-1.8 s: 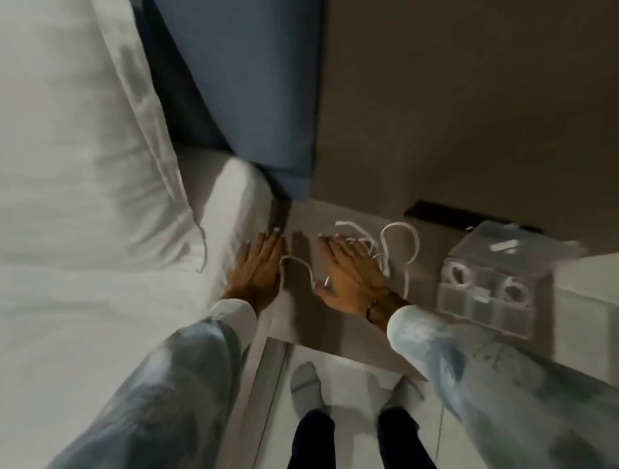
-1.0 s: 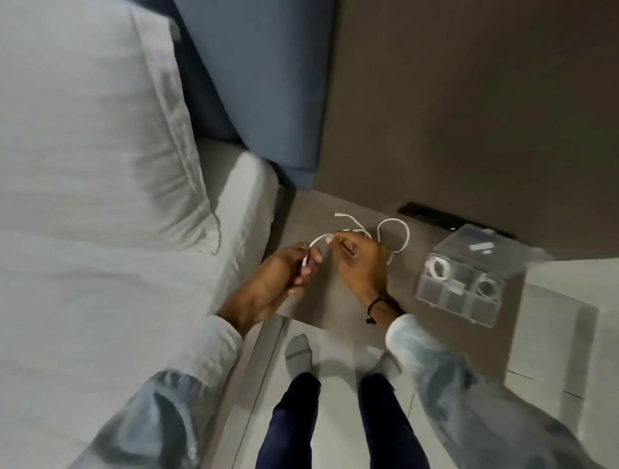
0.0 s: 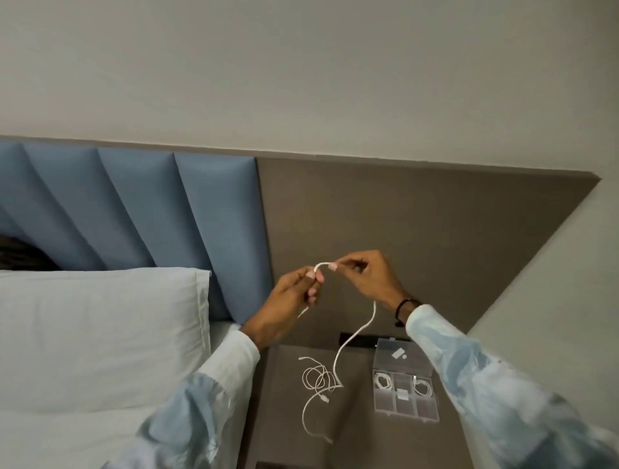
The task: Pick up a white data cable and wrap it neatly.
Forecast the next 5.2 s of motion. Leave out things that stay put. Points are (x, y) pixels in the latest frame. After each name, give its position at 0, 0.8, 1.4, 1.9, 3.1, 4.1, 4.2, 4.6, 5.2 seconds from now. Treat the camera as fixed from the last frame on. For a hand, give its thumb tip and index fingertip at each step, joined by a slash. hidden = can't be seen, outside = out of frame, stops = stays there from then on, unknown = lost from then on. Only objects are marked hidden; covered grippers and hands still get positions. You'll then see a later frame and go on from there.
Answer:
white data cable: (371, 317) (385, 311) (337, 301) (301, 269) (319, 257) (302, 233) (298, 240) (326, 261) (329, 265)
left hand: (315, 275)/(326, 284) (309, 270)/(319, 284) (312, 272)/(321, 286) (283, 214)/(293, 220) (314, 241)/(327, 255) (291, 211)/(301, 219) (291, 217)/(307, 227) (318, 226)/(337, 274) (320, 230)/(320, 257)
right hand: (331, 267)/(332, 268) (352, 257)/(359, 264) (338, 248)/(334, 246) (312, 275)/(305, 283) (324, 231)/(345, 236) (314, 278)/(313, 278) (311, 281)/(315, 286) (317, 256)/(320, 244) (326, 252)/(331, 254)

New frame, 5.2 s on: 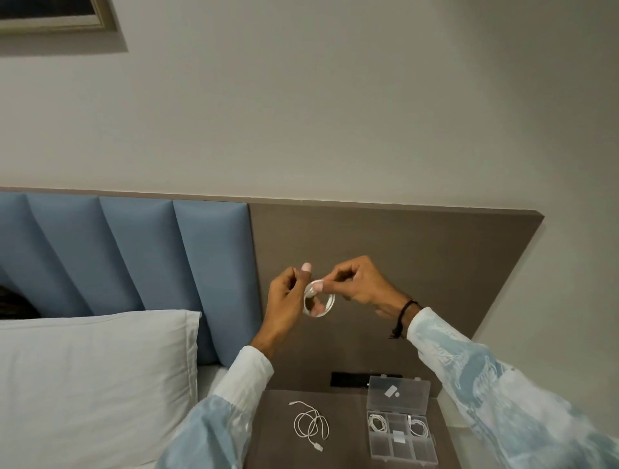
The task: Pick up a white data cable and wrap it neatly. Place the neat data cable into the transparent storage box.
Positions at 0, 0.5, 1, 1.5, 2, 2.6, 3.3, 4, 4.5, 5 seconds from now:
white data cable: (318, 298) (308, 280) (325, 279) (317, 273) (305, 263) (330, 275) (382, 371) (380, 449) stops
left hand: (309, 266)/(310, 291) (300, 277)/(300, 269) (315, 279)/(317, 272) (306, 271)/(303, 263) (295, 264)/(294, 257) (322, 275)/(317, 270) (377, 368)/(373, 367) (367, 437)/(370, 440) (309, 442)/(302, 440) (310, 444)/(307, 439)
right hand: (316, 286)/(320, 287) (336, 291)/(332, 282) (328, 266)/(329, 273) (312, 282)/(313, 277) (330, 271)/(330, 271) (349, 274)/(341, 281) (393, 367)/(394, 364) (391, 440)/(387, 442) (358, 433)/(359, 436) (312, 420)/(314, 428)

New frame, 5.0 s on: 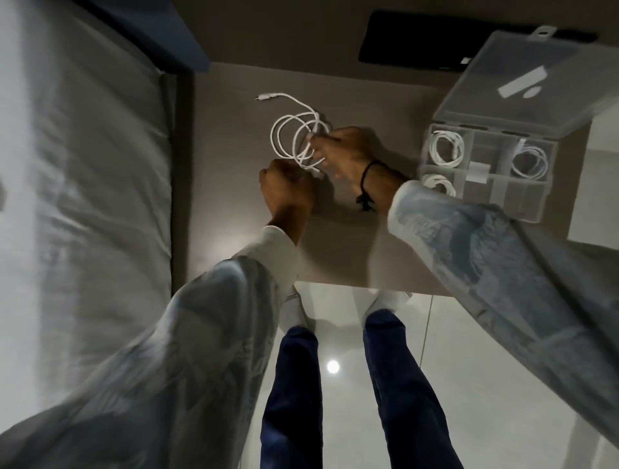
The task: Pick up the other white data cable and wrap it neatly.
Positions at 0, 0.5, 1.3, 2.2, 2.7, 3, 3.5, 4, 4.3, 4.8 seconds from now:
white data cable: (298, 136) (322, 149) hidden hidden hidden hidden hidden hidden hidden hidden
left hand: (304, 176)/(298, 167) (287, 181)/(295, 180) unknown
right hand: (309, 137)/(312, 152) (340, 150)/(327, 165) unknown

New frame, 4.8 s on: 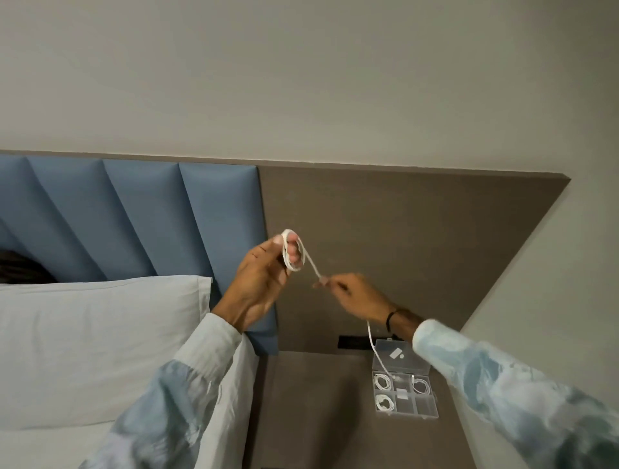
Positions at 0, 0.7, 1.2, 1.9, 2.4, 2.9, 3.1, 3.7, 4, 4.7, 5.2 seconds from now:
white data cable: (297, 252) (319, 268) (320, 281) (332, 286) (321, 288) (334, 286) (325, 283) (317, 271) (326, 264) (386, 298) (424, 393)
left hand: (284, 237)/(301, 240) (309, 254)/(330, 261) (319, 267)/(332, 280) (324, 274)/(335, 286) (315, 274)/(321, 290) (326, 276)/(339, 284) (314, 272)/(322, 287) (305, 258)/(311, 271) (319, 266)/(327, 261) (382, 293)/(386, 298) (419, 394)/(417, 385)
right hand: (322, 277)/(314, 282) (339, 257)/(336, 266) (325, 266)/(326, 264) (331, 267)/(337, 279) (341, 279)/(337, 276) (335, 277)/(335, 275) (338, 275)/(330, 279) (339, 287)/(333, 281) (345, 268)/(344, 263) (395, 298)/(394, 296) (434, 397)/(436, 391)

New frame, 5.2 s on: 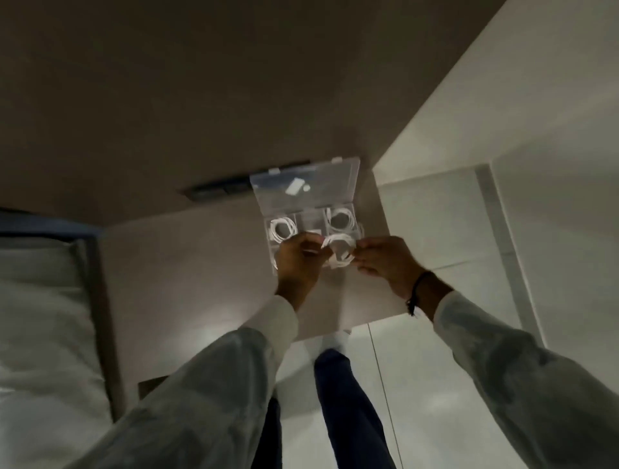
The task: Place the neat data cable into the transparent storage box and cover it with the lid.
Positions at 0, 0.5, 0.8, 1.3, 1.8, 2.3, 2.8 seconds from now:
transparent storage box lid: (306, 187) (306, 187) (306, 187) (306, 187) (307, 192) (311, 236) (311, 235)
left hand: (330, 255)/(324, 247) (336, 241)/(332, 243) (336, 242)/(332, 243) (334, 237)/(329, 242) (225, 202)/(257, 203) (294, 271)/(284, 243) (288, 272)/(281, 243)
right hand: (353, 259)/(355, 252) (352, 240)/(356, 247) (352, 233)/(355, 239) (350, 242)/(362, 238) (353, 179)/(356, 185) (348, 262)/(347, 241) (343, 259)/(340, 235)

